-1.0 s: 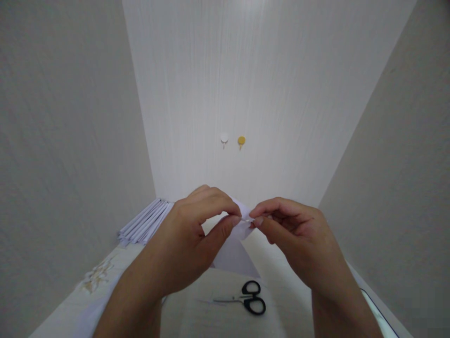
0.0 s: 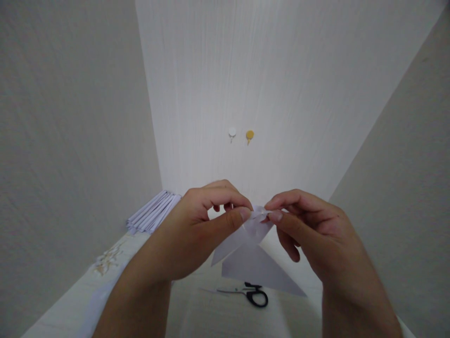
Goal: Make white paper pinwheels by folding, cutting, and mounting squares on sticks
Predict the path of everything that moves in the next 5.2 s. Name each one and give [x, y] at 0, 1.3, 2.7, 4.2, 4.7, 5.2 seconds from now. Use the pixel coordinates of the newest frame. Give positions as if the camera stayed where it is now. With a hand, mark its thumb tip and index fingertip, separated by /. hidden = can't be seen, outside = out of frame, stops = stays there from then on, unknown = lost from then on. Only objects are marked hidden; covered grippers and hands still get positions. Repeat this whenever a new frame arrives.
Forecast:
white paper pinwheel: [251, 242] [249, 238] [254, 247] [250, 239] [249, 227] [251, 240]
left hand: [250, 209]/[256, 220] [254, 206]/[253, 216] [248, 214]/[252, 220] [246, 217]/[248, 209] [239, 208]/[243, 205] [246, 210]/[249, 210]

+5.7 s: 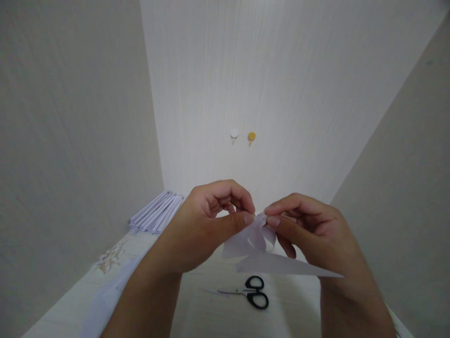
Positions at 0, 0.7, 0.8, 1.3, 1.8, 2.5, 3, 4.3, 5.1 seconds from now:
white paper pinwheel: [256, 244] [257, 249] [257, 248] [256, 244] [257, 247] [257, 242] [257, 250] [258, 240] [256, 234]
left hand: [255, 215]/[253, 214] [254, 217]/[253, 216] [252, 216]/[255, 216] [253, 213]/[253, 221] [258, 215]/[259, 216] [252, 214]/[258, 220] [259, 213]/[264, 220] [260, 210]/[260, 213] [258, 206]/[260, 210]

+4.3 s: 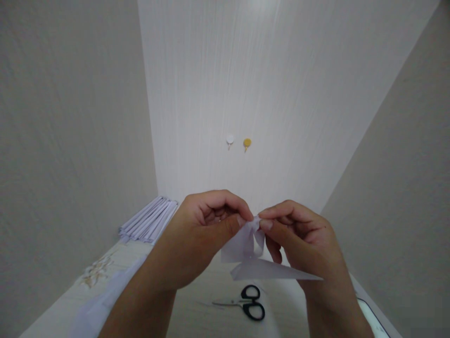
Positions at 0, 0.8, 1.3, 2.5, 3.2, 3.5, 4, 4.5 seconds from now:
white paper pinwheel: [250, 248] [248, 242] [252, 243] [246, 248] [248, 236] [247, 231] stops
left hand: [252, 217]/[252, 221] [250, 213]/[252, 217] [250, 214]/[252, 216] [246, 218]/[249, 218] [250, 213]/[251, 214] [241, 215]/[248, 216] stops
right hand: [260, 219]/[262, 221] [260, 217]/[262, 217] [262, 219]/[264, 217] [252, 225]/[256, 222] [258, 218]/[261, 213] [254, 219]/[260, 215] stops

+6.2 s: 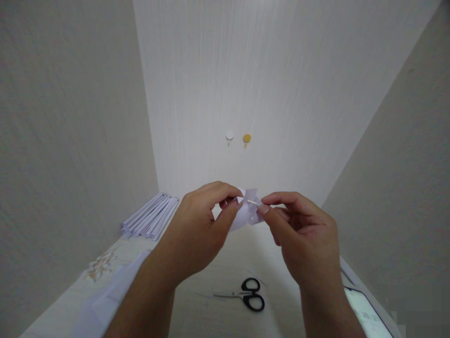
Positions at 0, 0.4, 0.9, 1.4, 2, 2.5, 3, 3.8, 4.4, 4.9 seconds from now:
left hand: [239, 201]/[245, 206] [233, 205]/[253, 192] [233, 205]/[252, 184] [241, 212]/[256, 208] [224, 216]/[239, 207] [232, 201]/[240, 201] [237, 219]/[239, 201] [236, 217]/[237, 193] [229, 207]/[239, 192] [236, 200]/[251, 201]

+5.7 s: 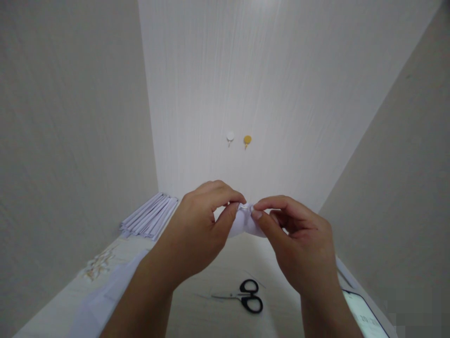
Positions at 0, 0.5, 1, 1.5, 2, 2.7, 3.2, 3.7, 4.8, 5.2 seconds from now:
white paper pinwheel: [244, 221] [246, 224] [246, 231] [247, 245] [246, 250] [252, 247] [252, 250] [245, 251] [251, 220] [265, 201]
left hand: [236, 203]/[247, 208] [239, 205]/[249, 212] [242, 210]/[248, 220] [243, 221]/[246, 230] [244, 230]/[239, 229] [241, 224]/[246, 231] [243, 227]/[248, 233] [235, 225]/[245, 230] [245, 190]/[244, 192] [240, 185]/[242, 195]
right hand: [257, 213]/[255, 212] [257, 211]/[258, 211] [256, 216]/[257, 217] [254, 225]/[254, 228] [253, 227]/[251, 232] [255, 226]/[254, 229] [254, 229]/[254, 231] [253, 233]/[249, 237] [252, 210]/[255, 209] [275, 196]/[281, 195]

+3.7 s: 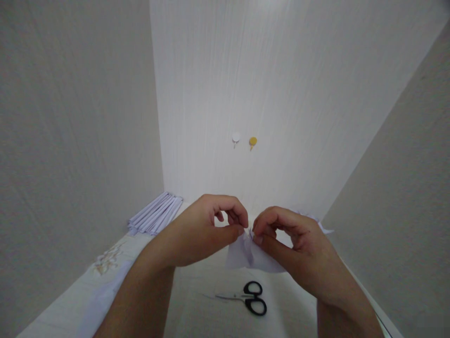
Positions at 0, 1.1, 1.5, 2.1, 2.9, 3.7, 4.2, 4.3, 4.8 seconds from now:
white paper pinwheel: [250, 253] [257, 222] [270, 203] [263, 191] [261, 202] [260, 207] stops
left hand: [240, 226]/[251, 231] [251, 192]/[250, 194] [246, 186]/[248, 196] [275, 201]/[276, 187] [265, 217]/[276, 206] [266, 226]/[276, 220] [259, 234]/[272, 212] [258, 233]/[273, 213] [260, 232]/[276, 211]
right hand: [258, 235]/[254, 239] [257, 212]/[261, 210] [281, 198]/[287, 198] [278, 202]/[275, 201] [270, 214]/[266, 211] [270, 215]/[271, 212] [268, 216]/[273, 212] [269, 215]/[273, 212] [265, 209]/[270, 212]

